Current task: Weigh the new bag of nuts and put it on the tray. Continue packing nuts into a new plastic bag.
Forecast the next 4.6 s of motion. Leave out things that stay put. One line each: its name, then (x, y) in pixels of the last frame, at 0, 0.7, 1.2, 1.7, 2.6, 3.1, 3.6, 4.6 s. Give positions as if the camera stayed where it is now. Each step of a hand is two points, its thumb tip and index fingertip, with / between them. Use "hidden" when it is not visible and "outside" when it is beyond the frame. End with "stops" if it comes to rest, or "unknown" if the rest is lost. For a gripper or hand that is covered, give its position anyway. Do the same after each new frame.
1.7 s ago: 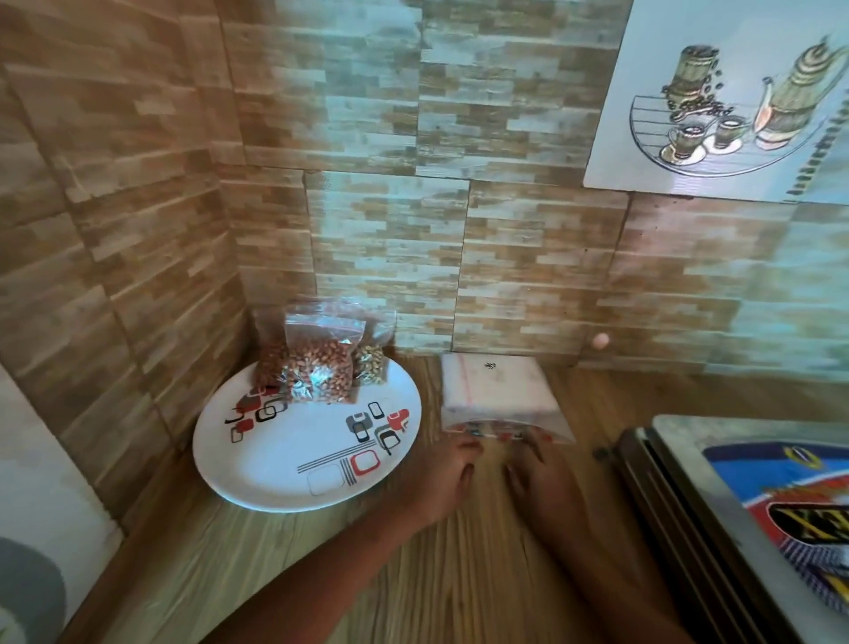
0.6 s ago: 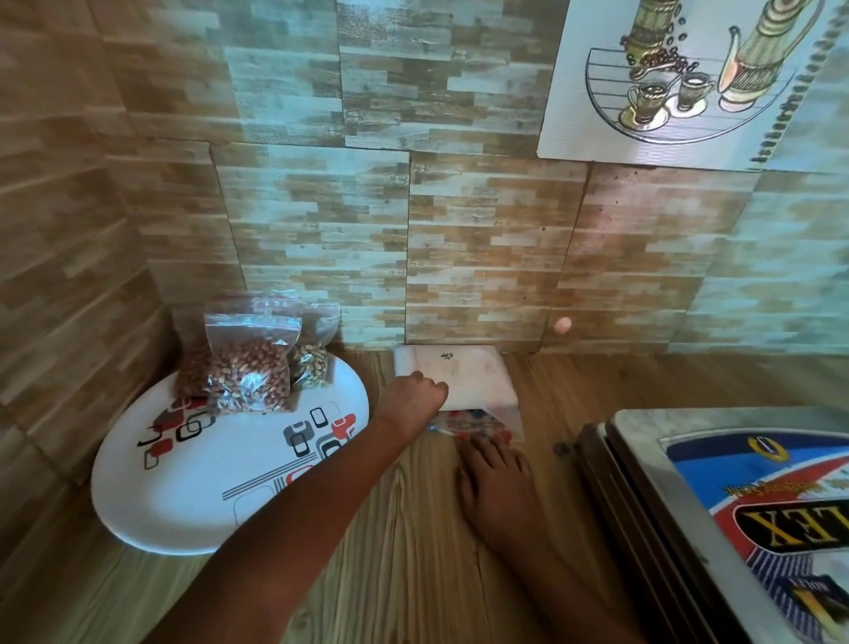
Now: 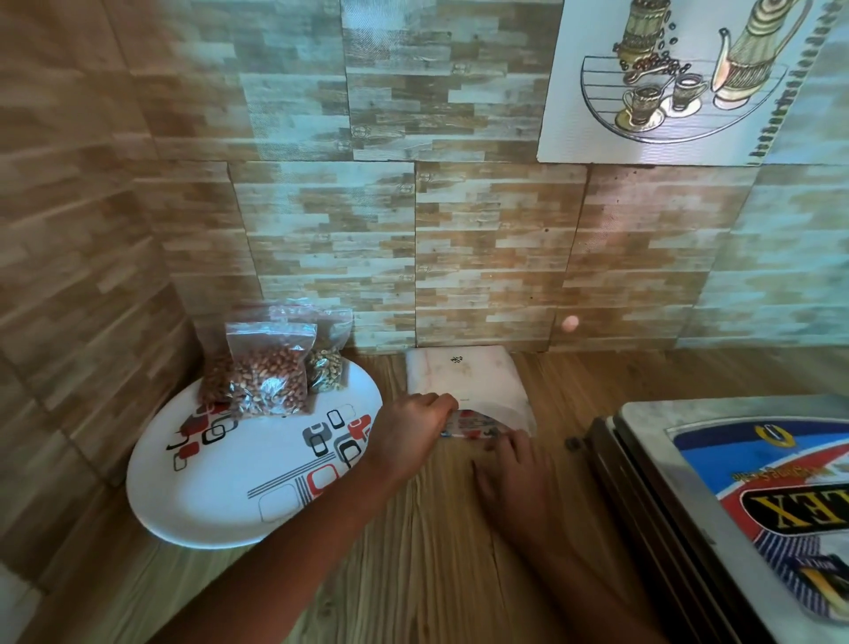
clear zip-top plastic bag: (467, 420) (531, 590) outside outside outside outside outside outside
left hand: (441, 431)/(449, 418) (495, 523)/(492, 494) outside outside outside outside outside outside
right hand: (475, 470)/(488, 454) (559, 510)/(557, 525) outside outside outside outside outside outside

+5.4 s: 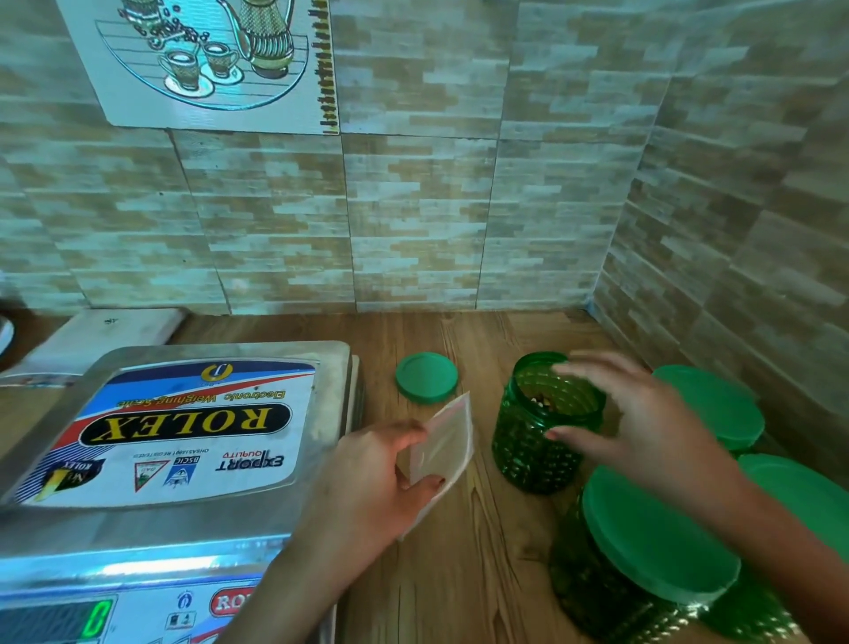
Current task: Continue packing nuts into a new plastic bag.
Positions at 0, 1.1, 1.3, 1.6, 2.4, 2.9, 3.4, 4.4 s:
clear zip-top plastic bag: (438, 458) (430, 429) (436, 425) (454, 415) (471, 428) (458, 427) (457, 433) (453, 446)
open green textured jar: (545, 424) (539, 396) (570, 362) (553, 354) (574, 389) (556, 385) (549, 372) (545, 354)
left hand: (444, 472)/(438, 417) (438, 444)/(424, 404) (447, 439)/(425, 398) (468, 429)/(442, 392) (476, 432)/(468, 398) (465, 449)/(462, 428) (468, 452)/(463, 414) (463, 447)/(449, 401)
right hand: (543, 442)/(539, 364) (531, 418)/(546, 330) (578, 365)/(581, 279) (536, 405)/(557, 279) (519, 454)/(511, 353) (513, 469)/(488, 363) (515, 459)/(474, 361) (495, 401)/(444, 339)

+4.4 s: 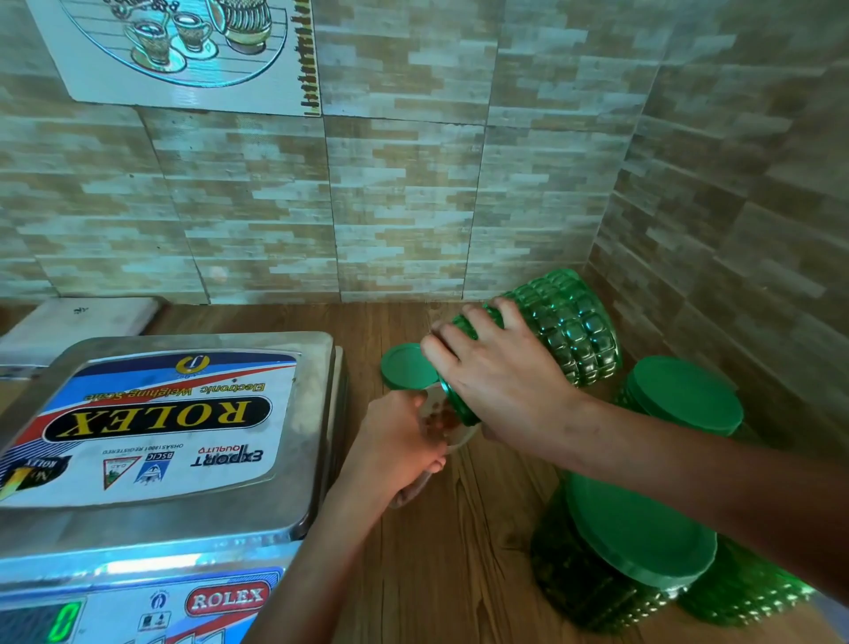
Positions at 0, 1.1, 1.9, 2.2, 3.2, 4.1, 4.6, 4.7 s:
clear zip-top plastic bag: (438, 438) (426, 444) (448, 460) (449, 461) (430, 581) (395, 622) (411, 618) (410, 622)
open green textured jar: (531, 345) (527, 393) (546, 425) (558, 406) stops
left hand: (448, 439)/(434, 393) (423, 440)/(428, 401) (427, 448)/(427, 430) (463, 474)/(438, 438) (386, 547)/(387, 537) (336, 589)/(333, 591) (344, 575)/(349, 572) (342, 576)/(349, 578)
right hand: (480, 393)/(429, 330) (487, 423)/(482, 327) (500, 408)/(518, 385) (474, 436)/(466, 435) (480, 516)/(485, 528) (480, 583)/(470, 577) (489, 573)/(482, 567) (489, 568)/(480, 567)

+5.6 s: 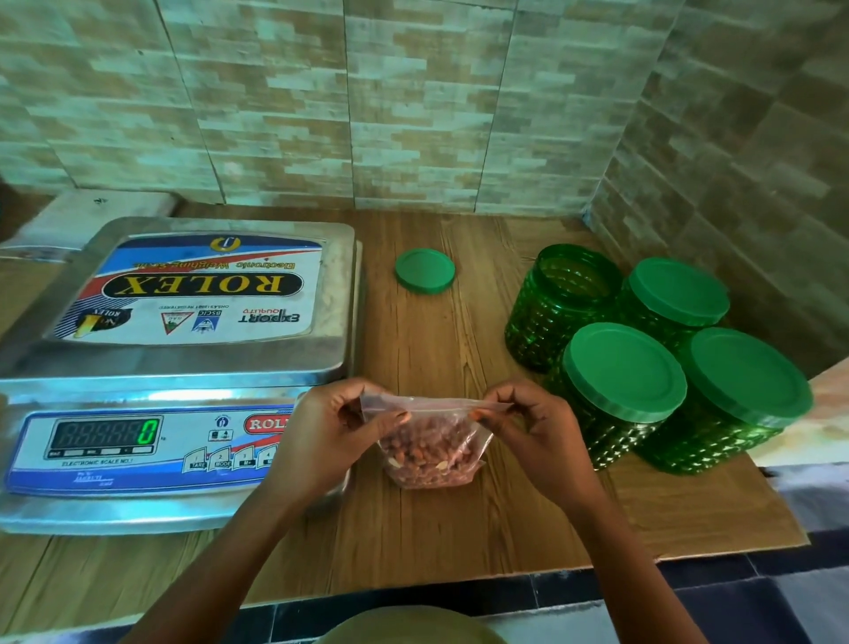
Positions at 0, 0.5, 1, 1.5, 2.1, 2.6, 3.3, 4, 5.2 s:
left hand: (399, 413)/(402, 406) (421, 418)/(428, 405) (427, 413)/(430, 408) (425, 416)/(422, 411) (379, 422)/(376, 400) (381, 409)/(382, 407) (380, 409)/(381, 411) (384, 418)/(383, 395) (439, 411)/(436, 415)
right hand: (479, 408)/(475, 407) (470, 407)/(465, 405) (455, 408)/(449, 407) (450, 408)/(444, 408) (451, 411)/(447, 407) (409, 410)/(419, 411) (432, 421)/(442, 414) (488, 427)/(491, 426) (469, 421)/(466, 418)

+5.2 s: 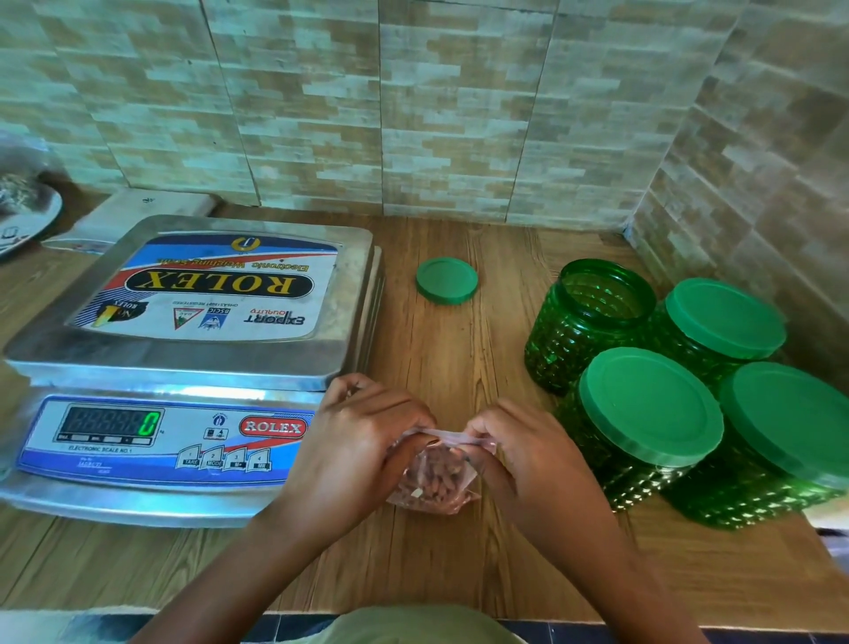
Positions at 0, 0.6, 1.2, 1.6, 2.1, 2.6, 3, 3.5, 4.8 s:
clear zip-top plastic bag: (435, 473) (423, 468) (418, 465) (421, 468) (455, 419) (286, 316) (195, 246) (201, 273) (205, 271)
left hand: (432, 431)/(431, 434) (390, 421)/(390, 421) (347, 415)/(347, 415) (366, 438)/(370, 427) (409, 472)/(388, 369) (254, 368)/(251, 333) (150, 263)/(177, 269) (174, 270)/(159, 280) outside
right hand: (465, 444)/(463, 440) (464, 438)/(457, 444) (474, 440)/(469, 446) (410, 538)/(436, 415) (411, 504)/(444, 431) (278, 405)/(292, 330) (197, 268)/(256, 182) (217, 259)/(233, 219) (352, 398)/(368, 367)

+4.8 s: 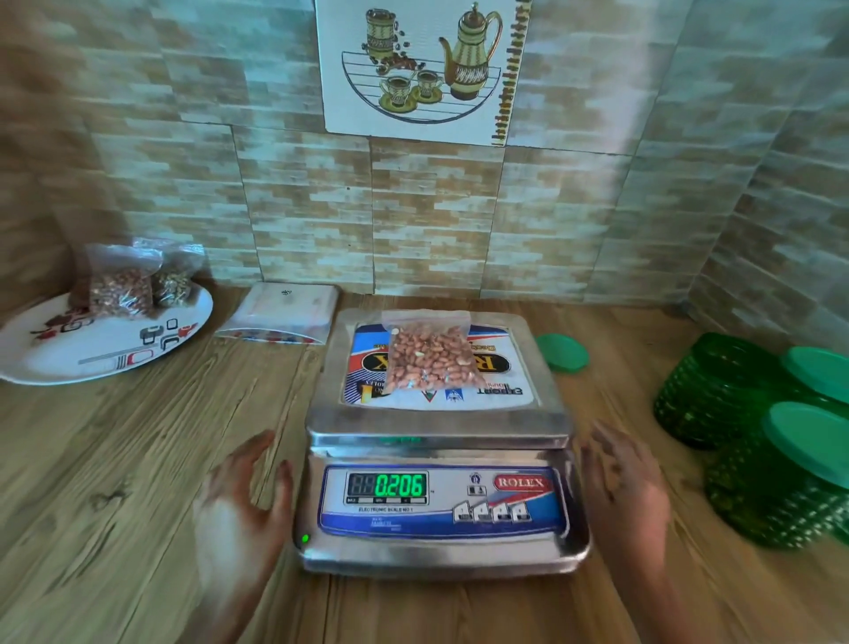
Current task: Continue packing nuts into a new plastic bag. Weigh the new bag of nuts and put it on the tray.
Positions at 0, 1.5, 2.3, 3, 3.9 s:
left hand: (283, 465)/(273, 434) (289, 535)/(261, 499) (288, 531)/(262, 495) (266, 495)/(258, 468) (354, 267)/(403, 303)
right hand: (588, 452)/(593, 425) (579, 528)/(591, 504) (581, 526)/(591, 505) (604, 455)/(607, 435) (451, 339)/(469, 316)

